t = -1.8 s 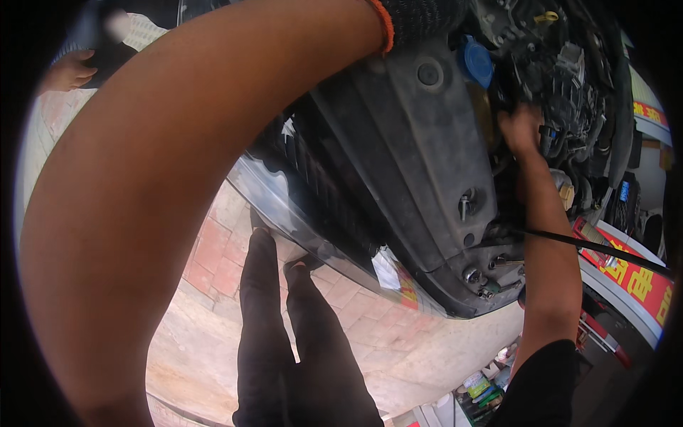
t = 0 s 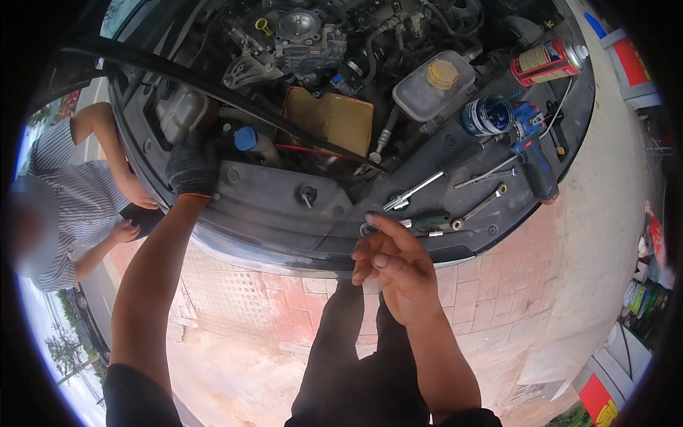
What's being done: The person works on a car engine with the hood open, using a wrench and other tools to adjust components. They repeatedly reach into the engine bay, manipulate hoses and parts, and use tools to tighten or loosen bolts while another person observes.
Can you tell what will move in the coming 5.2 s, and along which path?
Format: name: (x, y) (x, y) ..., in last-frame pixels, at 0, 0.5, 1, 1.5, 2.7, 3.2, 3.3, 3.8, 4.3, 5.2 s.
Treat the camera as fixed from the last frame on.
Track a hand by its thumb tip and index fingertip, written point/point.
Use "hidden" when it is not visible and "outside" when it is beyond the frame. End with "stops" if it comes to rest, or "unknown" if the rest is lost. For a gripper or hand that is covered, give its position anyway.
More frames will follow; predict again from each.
black hose with blue connector: (361, 77) (361, 77) (361, 77) (361, 77) (361, 77) (361, 77) (361, 77) (361, 77) (361, 77) (346, 91)
left hand: (208, 139)/(204, 129) (213, 136)/(210, 130) (220, 142)/(215, 135) (217, 142)/(213, 137) (218, 146)/(213, 143) (230, 135)/(218, 135) (230, 139)/(218, 139) (228, 143)/(217, 136) (233, 141)/(223, 135) (217, 147)/(211, 142)
right hand: (378, 257)/(371, 217) (317, 94)/(319, 87) (320, 92)/(321, 89) (325, 87)/(322, 88) (286, 96)/(295, 84) (426, 247)/(443, 193) (505, 199)/(517, 146) (520, 157)/(507, 121) (459, 156)/(428, 113) (351, 69)/(342, 71)

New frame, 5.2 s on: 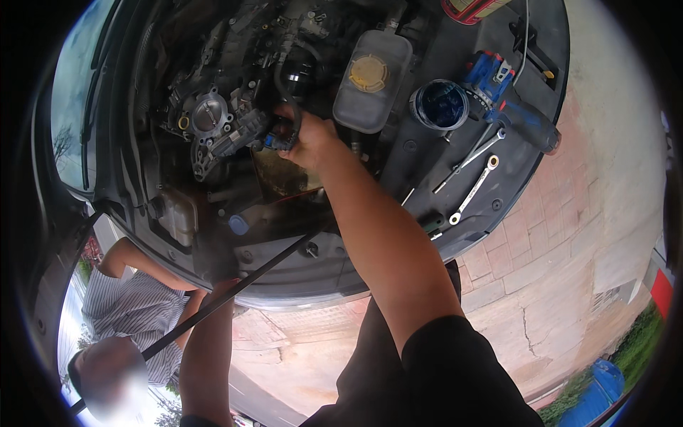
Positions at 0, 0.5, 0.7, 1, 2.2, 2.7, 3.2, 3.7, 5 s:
black hose with blue connector: (293, 128) (294, 131) (296, 132) (297, 131) (305, 131) (309, 127) (308, 127) (314, 121) (298, 125)
right hand: (285, 104)/(278, 111) (275, 95)/(263, 106) (280, 104)/(271, 115) (278, 126)/(277, 136) (275, 130)/(272, 146) (276, 114)/(269, 134) (266, 92)/(253, 124) (285, 99)/(263, 125) (434, 192)/(435, 156)

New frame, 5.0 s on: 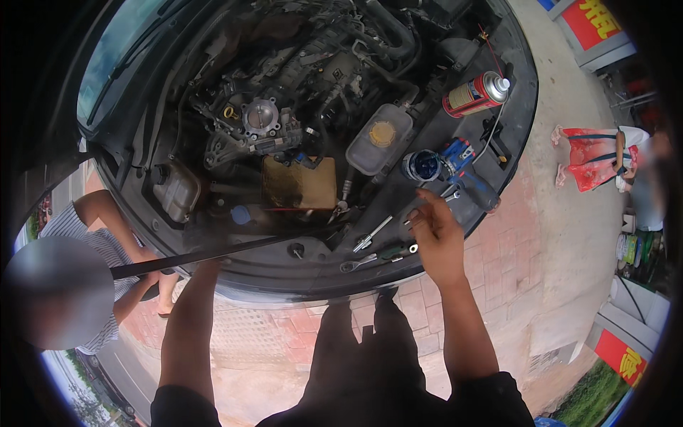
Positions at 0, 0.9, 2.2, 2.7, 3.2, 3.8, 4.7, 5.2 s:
right hand: (410, 217)/(415, 196) (470, 216)/(449, 188) (308, 127)/(279, 135) (304, 124)/(270, 135) (304, 133)/(269, 150) (310, 123)/(275, 133) (315, 142)/(287, 156) (303, 147)/(276, 161)

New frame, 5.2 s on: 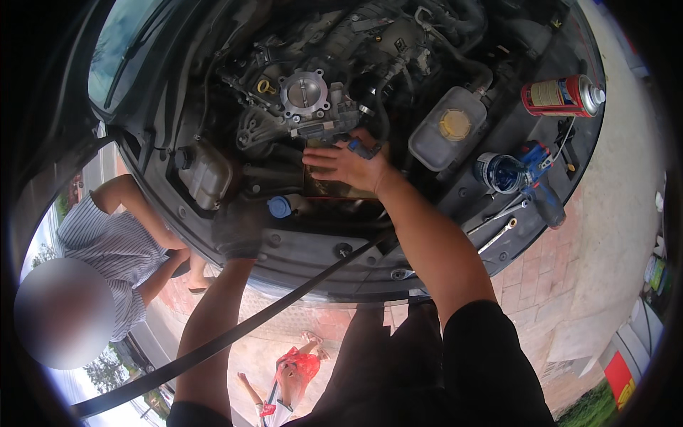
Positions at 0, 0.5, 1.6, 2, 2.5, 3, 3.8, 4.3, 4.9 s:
small open jar of blue grease: (498, 173) (498, 173) (498, 173) (498, 173) (498, 173) (498, 173) (500, 173) (561, 279) (474, 274)
left hand: (249, 209)/(242, 203) (250, 210)/(239, 200) (253, 209)/(247, 205) (245, 201)/(233, 193) (354, 378)/(367, 373) (376, 357)/(393, 323) (424, 311)/(419, 298) (355, 267)/(354, 257) (326, 220)/(317, 215)
right hand: (353, 129)/(320, 144) (349, 101)/(307, 116) (399, 154)/(373, 156) (444, 354)/(416, 325) (361, 423)/(346, 390) outside/(378, 395) (499, 182)/(519, 125) (551, 286)/(585, 273) (469, 274)/(484, 278)

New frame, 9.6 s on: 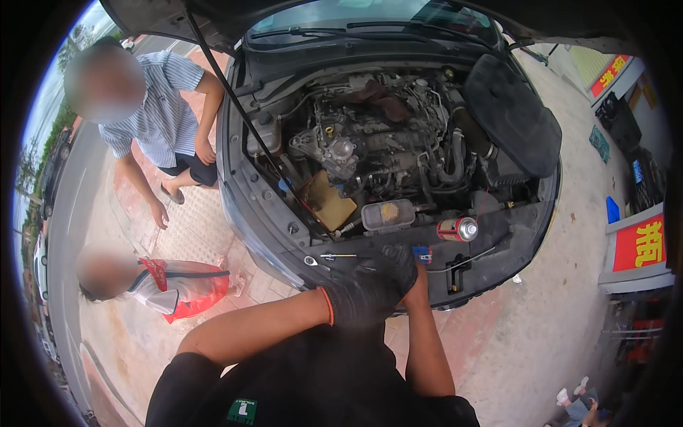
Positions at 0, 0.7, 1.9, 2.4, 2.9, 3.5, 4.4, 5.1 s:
metal throttle body: (341, 154) (341, 154) (341, 154) (341, 154) (341, 154) (344, 161) (360, 189) (349, 199)
left hand: (390, 305)/(392, 298) (373, 299)/(376, 287) (368, 260)/(375, 253) (283, 217)/(292, 205) (292, 229)/(295, 211) (296, 231)/(299, 211) (357, 213)/(358, 208) (357, 231)/(365, 218)
right hand: (389, 263)/(386, 254) (365, 220)/(354, 220) (391, 199)/(382, 196) (364, 213)/(361, 213) (349, 210)/(349, 207) (355, 172)/(355, 176) (379, 183)/(383, 178) (366, 186)/(368, 186)

